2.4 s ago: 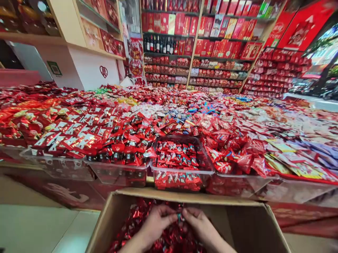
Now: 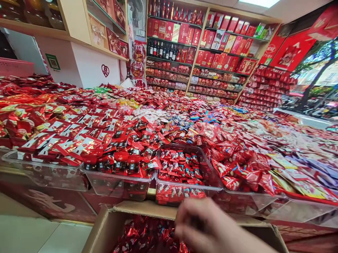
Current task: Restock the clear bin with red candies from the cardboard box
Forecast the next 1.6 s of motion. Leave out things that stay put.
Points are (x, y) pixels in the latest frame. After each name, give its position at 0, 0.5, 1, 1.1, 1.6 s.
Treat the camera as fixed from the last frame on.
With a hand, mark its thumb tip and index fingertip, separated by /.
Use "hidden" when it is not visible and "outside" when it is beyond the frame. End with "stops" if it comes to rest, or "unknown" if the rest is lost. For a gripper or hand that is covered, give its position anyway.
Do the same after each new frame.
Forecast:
right hand: (177, 234)/(177, 238) outside/(173, 252) (187, 237)/(182, 245) (187, 236)/(183, 243) outside/(180, 246)

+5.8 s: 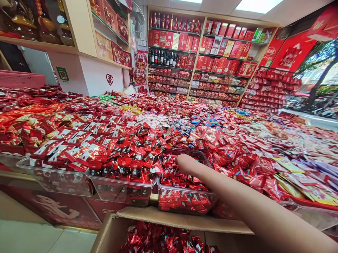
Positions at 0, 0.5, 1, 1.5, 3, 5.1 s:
red wrapped candies: hidden hidden outside (191, 245) hidden hidden
right hand: (182, 167)/(178, 167) (178, 181)/(173, 183) (188, 252)/outside outside (192, 157)/(190, 159) (199, 243)/(197, 242)

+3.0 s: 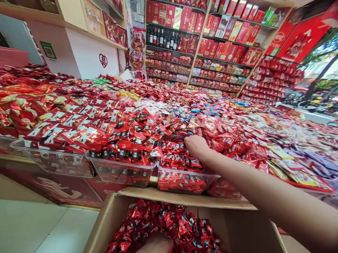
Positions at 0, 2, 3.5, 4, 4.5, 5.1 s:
right hand: (190, 143)/(188, 145) (194, 215)/(192, 214) (188, 238)/(181, 228) unknown

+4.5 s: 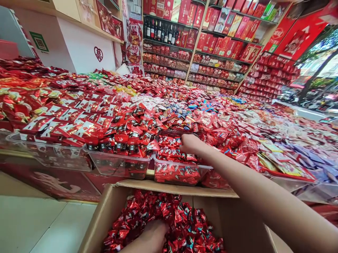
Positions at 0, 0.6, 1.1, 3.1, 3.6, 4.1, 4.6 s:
red wrapped candies: hidden hidden hidden hidden hidden (172, 216) (176, 204)
left hand: (165, 240)/(169, 239) (169, 221)/(171, 223) (179, 211)/(178, 210) unknown
right hand: (182, 147)/(183, 145) (181, 148)/(183, 147) (183, 213)/(182, 216) (189, 151)/(187, 154) unknown

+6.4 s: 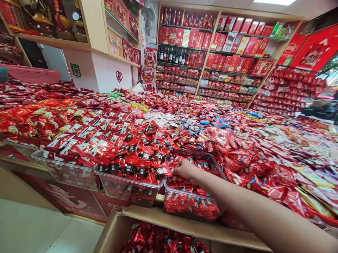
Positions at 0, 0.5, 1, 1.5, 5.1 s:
right hand: (172, 174)/(174, 174) outside unknown

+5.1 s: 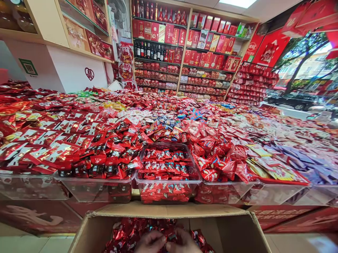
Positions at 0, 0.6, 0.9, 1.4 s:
red wrapped candies: (169, 238) (169, 231) (169, 240) (166, 245)
right hand: (167, 248)/(166, 237) (175, 234)/(173, 231) (174, 236)/(171, 237) (172, 245)/(173, 239)

